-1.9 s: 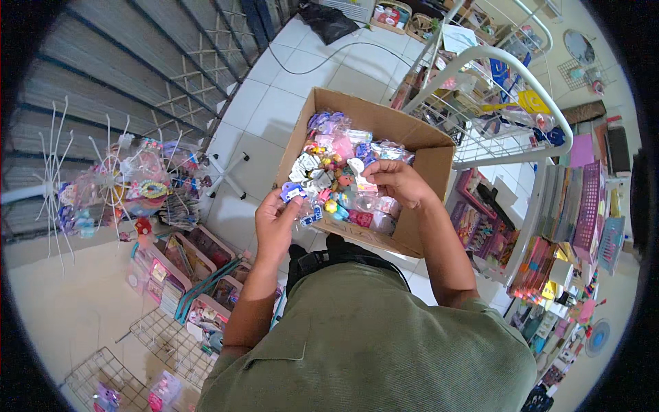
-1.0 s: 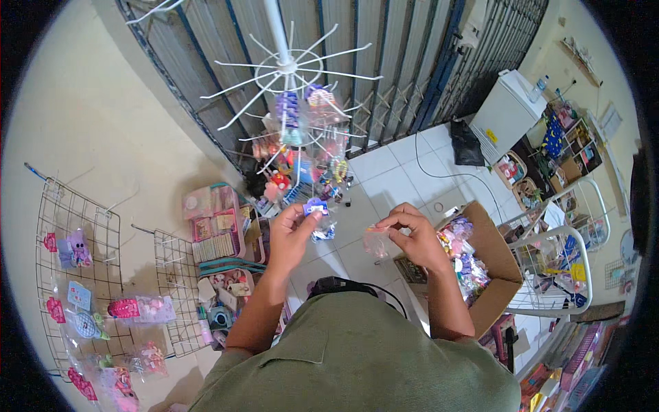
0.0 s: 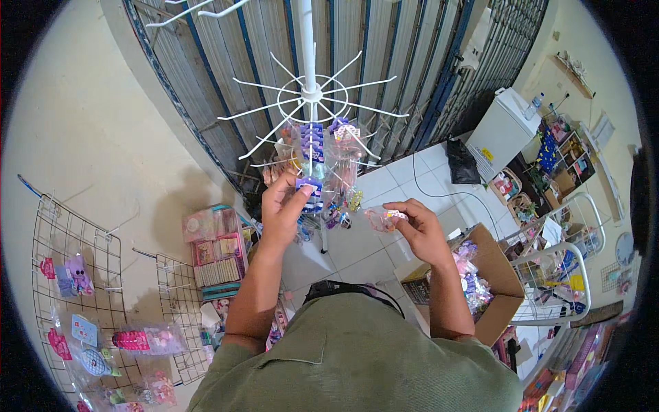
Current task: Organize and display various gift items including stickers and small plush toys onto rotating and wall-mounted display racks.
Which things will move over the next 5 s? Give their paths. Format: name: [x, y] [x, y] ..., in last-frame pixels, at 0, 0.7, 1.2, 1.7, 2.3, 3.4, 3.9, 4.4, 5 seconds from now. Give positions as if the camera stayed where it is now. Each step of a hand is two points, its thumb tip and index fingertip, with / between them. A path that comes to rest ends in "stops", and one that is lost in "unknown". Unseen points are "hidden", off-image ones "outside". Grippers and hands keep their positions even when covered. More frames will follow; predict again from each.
purple-card packet with dark blue accessories: [309, 193] [311, 167] [308, 162] [308, 162] [308, 162] [308, 162] hidden hidden hidden
white-card packet with pink accessories: [384, 218] [384, 175] [374, 172] [377, 176] [376, 174] [345, 142] [345, 142] [345, 142] hidden
left hand: [308, 187]/[309, 189] [305, 165]/[305, 164] [292, 171]/[279, 159] [309, 182]/[304, 171] [306, 180]/[303, 171] [296, 194]/[284, 182] [339, 240]/[338, 238] [416, 284]/[415, 280] [443, 294]/[443, 290]
right hand: [396, 221]/[387, 206] [389, 166]/[393, 154] [379, 163]/[378, 153] [383, 165]/[376, 157] [381, 163]/[374, 154] [370, 156]/[371, 143] [386, 243]/[386, 235] [443, 302]/[445, 297] [464, 297]/[467, 292]

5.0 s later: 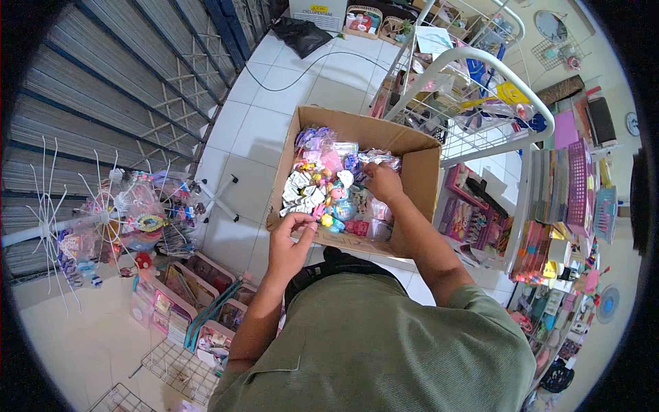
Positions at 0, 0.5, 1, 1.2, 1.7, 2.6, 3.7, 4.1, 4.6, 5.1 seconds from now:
purple-card packet with pink hair ties: hidden [331, 153] [315, 155] [300, 196] [298, 208] [311, 215] [287, 223] [251, 245] [180, 290] [166, 294]
purple-card packet with pink hair ties: hidden hidden hidden [312, 140] [312, 143] [311, 207] [283, 221] [242, 249] [173, 296] [159, 299]
purple-card packet with pale pink accessories: hidden hidden hidden hidden hidden [306, 142] [335, 169] [291, 205] [136, 300] [99, 307]
left hand: [313, 225]/[310, 220] [309, 223]/[308, 219] [304, 209]/[305, 201] [294, 198]/[305, 191] [287, 204]/[295, 194] [313, 213]/[312, 204] [278, 221]/[283, 212] [240, 246]/[242, 236] [175, 294]/[173, 285] [161, 297]/[161, 289]
right hand: [369, 181]/[369, 172] [340, 153]/[345, 145] [319, 158]/[324, 154] [319, 208]/[318, 201] [325, 142]/[326, 134] [316, 198]/[313, 192] [342, 170]/[344, 163] [293, 192]/[286, 181] [142, 286]/[131, 277] [99, 291]/[95, 282]

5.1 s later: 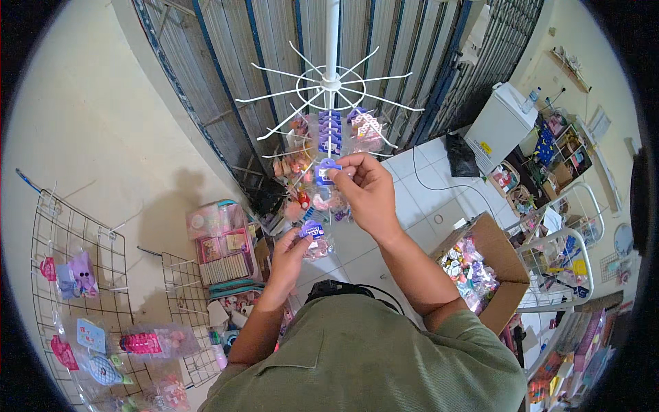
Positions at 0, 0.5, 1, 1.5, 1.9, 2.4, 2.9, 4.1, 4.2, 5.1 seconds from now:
purple-card packet with pink hair ties: [315, 240] [313, 233] [324, 225] [325, 222] [340, 225] [346, 222] [346, 221] [392, 166] [394, 164] [394, 160]
purple-card packet with pink hair ties: [314, 237] [311, 228] [328, 219] [348, 203] [394, 166] [394, 162] [391, 155] [392, 129] stops
purple-card packet with pale pink accessories: [327, 182] [331, 159] [329, 165] stops
left hand: [308, 238]/[314, 232] [306, 230]/[311, 223] [321, 222]/[324, 216] [308, 215]/[316, 208] [323, 217]/[331, 212] [331, 214]/[340, 210] [333, 213]/[342, 209] [382, 169]/[382, 172] [386, 168]/[386, 171] [387, 160]/[384, 150]
right hand: [332, 174]/[336, 166] [340, 159]/[347, 148] [334, 222]/[341, 210] [352, 202]/[351, 199] [398, 160]/[392, 164] [393, 159]/[391, 163] [389, 150]/[388, 154] [397, 154]/[395, 154] [399, 151]/[397, 152] [397, 148]/[391, 144]

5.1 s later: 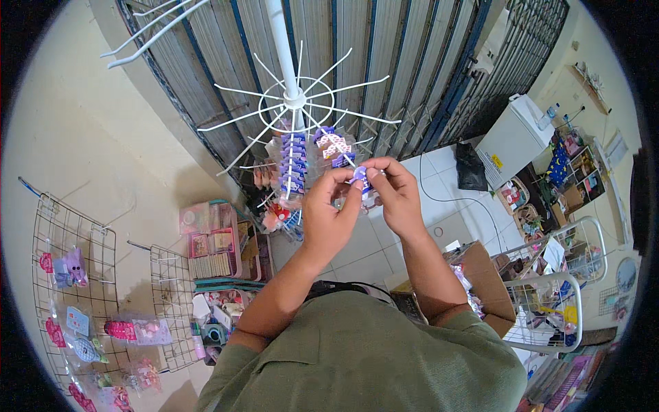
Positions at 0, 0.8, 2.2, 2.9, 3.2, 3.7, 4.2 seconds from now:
purple-card packet with pink hair ties: [364, 186] [345, 172] hidden hidden hidden hidden hidden
purple-card packet with light blue accessories: hidden hidden hidden hidden [441, 260] [458, 285] [442, 302]
left hand: [356, 186]/[353, 175] [335, 251]/[331, 227] [400, 309]/[405, 302] [427, 310]/[429, 306] [428, 311]/[429, 306] [431, 309]/[432, 303] [440, 315]/[444, 301]
right hand: [369, 173]/[362, 168] [353, 171]/[351, 156] [423, 322]/[426, 318] [448, 275]/[449, 277] [446, 262]/[447, 266] [459, 290]/[462, 284] [459, 300]/[453, 296]

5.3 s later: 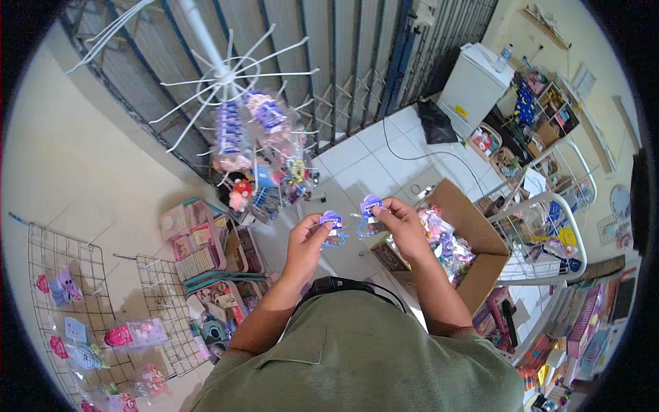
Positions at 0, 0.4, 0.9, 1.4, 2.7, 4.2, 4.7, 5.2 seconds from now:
purple-card packet with light blue accessories: [332, 228] [274, 226] [270, 223] [279, 217] [274, 215] [274, 213] [276, 213] [278, 208]
purple-card packet with dark hair ties: [370, 214] [314, 182] [304, 138] [295, 135] [270, 134] [270, 134] [270, 134] [268, 129]
left hand: [330, 224]/[334, 220] [270, 222]/[275, 218] [265, 219]/[267, 216] [274, 214]/[277, 211] [267, 212]/[271, 209] [269, 211]/[272, 209] [271, 210]/[273, 208] [272, 205]/[275, 204]
right hand: [376, 210]/[374, 212] [321, 172]/[319, 173] [313, 121]/[310, 128] [304, 124]/[302, 129] [278, 102]/[274, 103] [281, 108]/[276, 105] [278, 117]/[277, 110] [286, 127]/[283, 114]

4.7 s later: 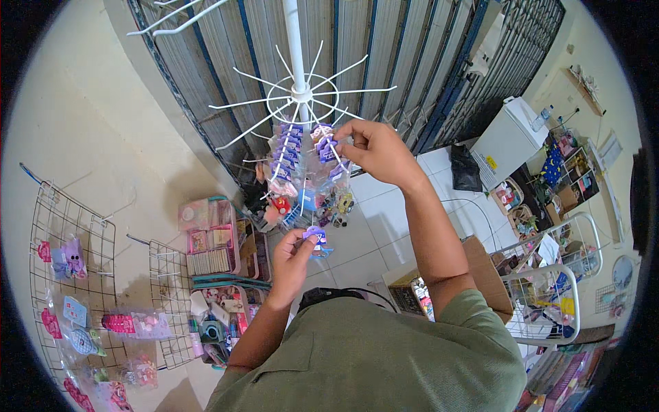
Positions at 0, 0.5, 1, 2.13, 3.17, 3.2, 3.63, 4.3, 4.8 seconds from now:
purple-card packet with light blue accessories: [317, 241] [321, 238] [346, 193] [351, 169] hidden hidden hidden hidden hidden
left hand: [313, 238]/[316, 236] [317, 235]/[319, 233] [344, 195]/[345, 193] [327, 234]/[319, 213] [233, 186]/[216, 168] [233, 191]/[218, 175] [295, 243]/[295, 236] [403, 298]/[406, 292] [431, 305]/[432, 300]
right hand: [346, 151]/[345, 143] [352, 164]/[351, 150] [355, 189]/[358, 188] [373, 168]/[375, 165] [348, 174]/[347, 167] [345, 175]/[344, 168] [348, 222]/[353, 205] [428, 324]/[432, 319] [451, 308]/[454, 303]

